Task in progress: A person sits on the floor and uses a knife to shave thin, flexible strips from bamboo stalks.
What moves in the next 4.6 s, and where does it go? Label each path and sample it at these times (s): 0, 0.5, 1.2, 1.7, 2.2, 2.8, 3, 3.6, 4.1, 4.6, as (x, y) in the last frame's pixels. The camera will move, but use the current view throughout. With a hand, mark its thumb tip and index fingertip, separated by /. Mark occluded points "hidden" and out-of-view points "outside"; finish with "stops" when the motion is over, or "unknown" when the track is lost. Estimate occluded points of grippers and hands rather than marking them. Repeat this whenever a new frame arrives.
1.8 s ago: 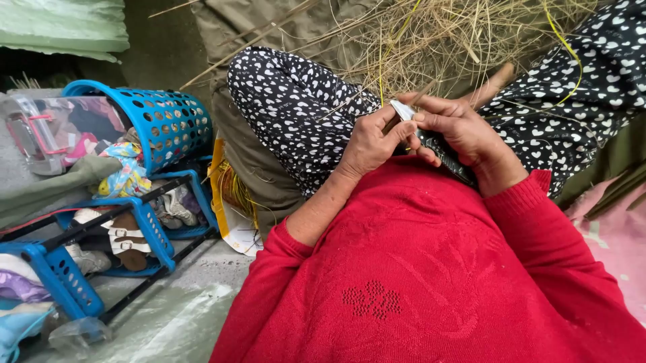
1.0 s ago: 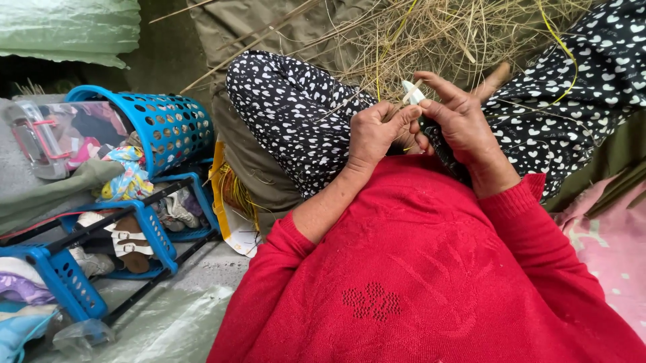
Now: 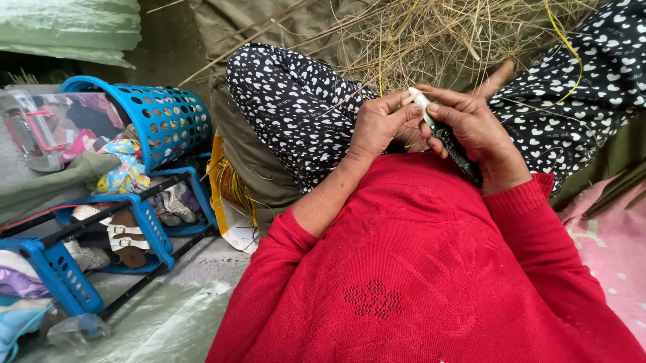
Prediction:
black-handled knife: (441, 133) (451, 121) (426, 134) (429, 138) (430, 134) (435, 131) (438, 128) (446, 114) (456, 108) (529, 71)
thin bamboo strip: (389, 113) (379, 112) (378, 116) (381, 120) (383, 120) (387, 121) (389, 121) (377, 94) (356, 130) (392, 108)
left hand: (422, 111)/(416, 92) (391, 104)/(401, 84) (393, 105)/(405, 103) (419, 117)/(416, 123) (419, 108)/(409, 133) (423, 104)/(413, 123) (422, 110)/(408, 124) (394, 103)/(407, 84) (376, 131)/(381, 106) (383, 123)/(387, 118)
right hand: (434, 106)/(424, 83) (450, 86)/(455, 62) (416, 109)/(403, 77) (416, 114)/(401, 86) (422, 112)/(410, 84) (428, 104)/(425, 70) (429, 102)/(427, 72) (440, 83)/(437, 62) (448, 80)/(452, 59) (520, 42)/(530, 41)

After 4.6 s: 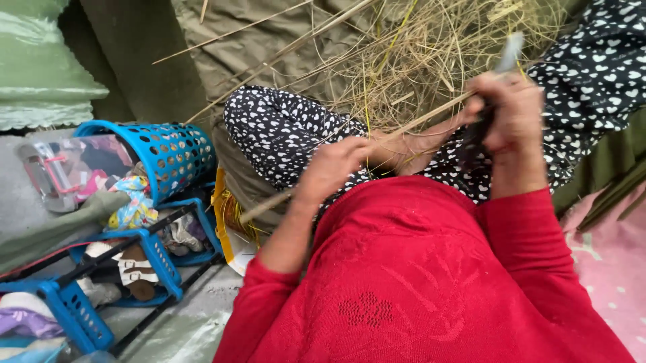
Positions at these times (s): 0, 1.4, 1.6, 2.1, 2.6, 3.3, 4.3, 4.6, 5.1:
black-handled knife: (490, 103) outside outside outside outside (464, 128) (411, 164) (421, 158) (471, 130)
thin bamboo strip: (358, 156) outside outside outside outside outside outside hidden hidden
flat bamboo strip: hidden outside outside outside outside (458, 54) (436, 69) (437, 83) (422, 127)
left hand: (365, 154)/(370, 148) (200, 8)/outside (202, 13)/outside (252, 54)/(246, 36) (355, 94)/(360, 81) (422, 124)/(428, 110) (374, 150)/(380, 145) (366, 157)/(377, 153) (329, 211)/(337, 208)
right hand: (479, 79)/(487, 78) outside outside outside outside (438, 104)/(445, 96) (396, 143)/(381, 127) (409, 138)/(397, 135) (457, 103)/(447, 100)

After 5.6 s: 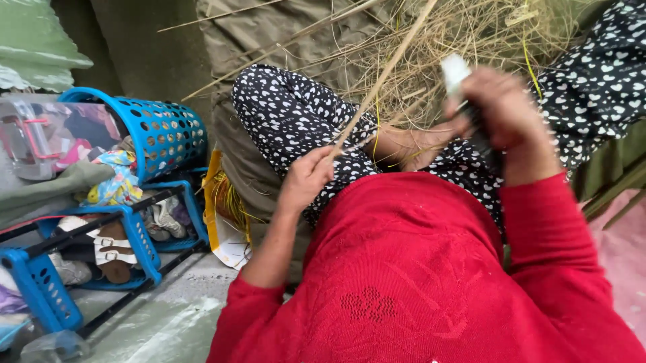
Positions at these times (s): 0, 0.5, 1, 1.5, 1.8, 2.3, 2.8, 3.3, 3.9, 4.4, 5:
black-handled knife: (472, 113) (406, 149) (471, 92) (423, 142) (423, 140) (510, 71) (631, 89) (442, 140) (461, 88) (415, 137) (468, 82)
flat bamboo strip: (389, 69) (440, 71) (427, 88) (432, 67) (437, 72) (410, 102) (272, 56) (294, 84) (399, 98) (431, 60) (413, 87)
left hand: (329, 164)/(339, 151) (374, 142)/(379, 137) (339, 173)/(343, 166) (365, 154)/(373, 152) (362, 159)/(371, 156) (314, 181)/(321, 177) (209, 152)/(214, 148) (307, 73)/(308, 68) (358, 126)/(365, 115) (378, 130)/(386, 131) (330, 173)/(338, 175)
right hand: (462, 84)/(456, 80) (394, 129)/(385, 118) (465, 60)/(462, 66) (420, 124)/(404, 109) (409, 115)/(397, 119) (506, 23)/(493, 22) (640, 12)/(636, 24) (430, 118)/(410, 92) (452, 56)/(441, 48) (399, 119)/(395, 123) (457, 51)/(456, 59)

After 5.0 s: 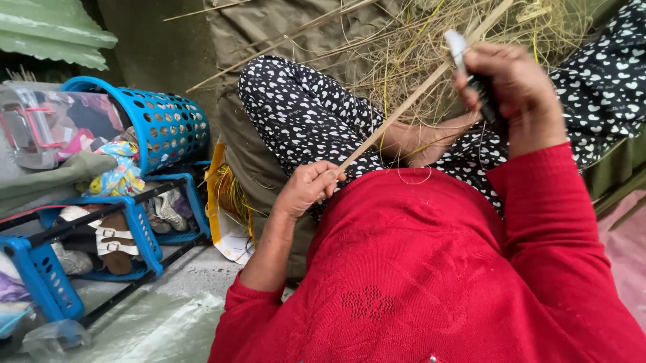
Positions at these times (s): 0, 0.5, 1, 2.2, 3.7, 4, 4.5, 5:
black-handled knife: (478, 86) (416, 143) (426, 121) (432, 115) (459, 99) (477, 84) (421, 135) (482, 83)
flat bamboo strip: (421, 89) (424, 64) (429, 68) (422, 71) (412, 98) (438, 78) (429, 71) (425, 91)
left hand: (333, 173)/(342, 175) (361, 143)/(366, 140) (362, 143)/(365, 138) (354, 156)/(361, 153) (407, 134)/(417, 125) (373, 144)/(384, 141) (369, 148)/(377, 145) (337, 184)/(346, 176)
right hand: (468, 53)/(466, 61) (405, 122)/(392, 106) (415, 97)/(413, 106) (418, 92)/(406, 93) (453, 67)/(451, 68) (474, 49)/(465, 42) (406, 116)/(400, 117) (473, 49)/(462, 46)

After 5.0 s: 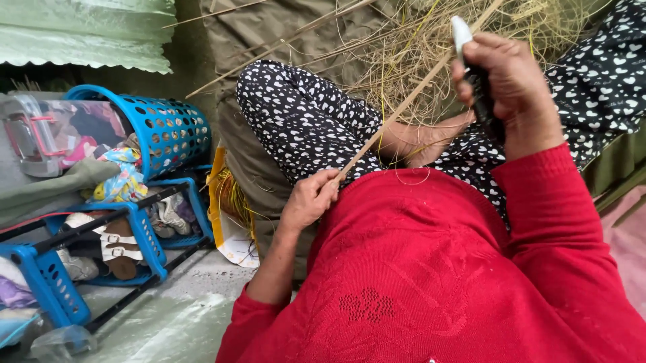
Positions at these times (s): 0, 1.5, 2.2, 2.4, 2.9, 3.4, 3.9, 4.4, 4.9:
black-handled knife: (476, 79) (438, 123) (432, 128) (420, 147) (422, 155) (426, 158) (503, 110) (426, 149) (427, 147)
flat bamboo strip: (419, 89) (389, 125) (376, 141) (374, 139) (376, 143) (380, 147) (368, 142) (383, 134) (382, 138)
left hand: (335, 185)/(344, 176) (374, 145)/(382, 139) (373, 147)/(382, 137) (394, 124)/(403, 128) (398, 131)/(399, 146) (416, 146)/(409, 154) (393, 137)/(382, 145) (396, 124)/(402, 132) (416, 127)/(416, 134)
right hand: (466, 44)/(455, 42) (424, 98)/(410, 89) (420, 103)/(414, 108) (409, 124)/(390, 110) (410, 134)/(391, 112) (409, 135)/(401, 133) (503, 72)/(497, 48) (415, 125)/(404, 96) (417, 124)/(405, 97)

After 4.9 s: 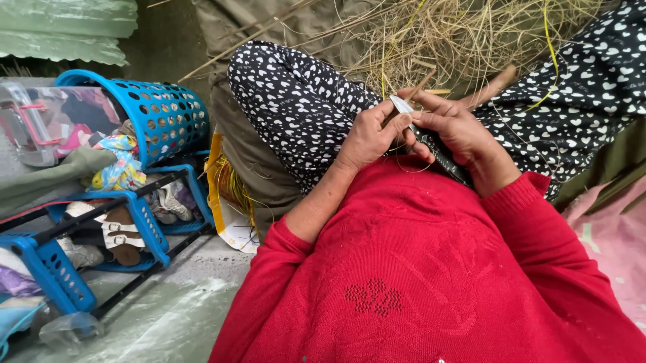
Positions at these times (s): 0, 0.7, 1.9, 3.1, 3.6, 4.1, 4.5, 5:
black-handled knife: (426, 137) (428, 132) (438, 134) (452, 135) (450, 134) (477, 96) (485, 91) (509, 86)
flat bamboo strip: (378, 129) (379, 124) (385, 122) (385, 120) (388, 117) (358, 140) (356, 137) (389, 138)
left hand: (414, 118)/(414, 125) (422, 112)/(417, 121) (424, 107)/(417, 102) (424, 106)/(406, 118) (413, 109)/(419, 89) (381, 123)/(384, 121) (377, 125)/(380, 121) (375, 145)/(379, 151)
right hand: (415, 114)/(402, 84) (419, 108)/(413, 76) (430, 107)/(422, 80) (450, 107)/(446, 83) (442, 104)/(430, 84) (479, 68)/(479, 37) (486, 60)/(488, 29) (508, 66)/(492, 63)

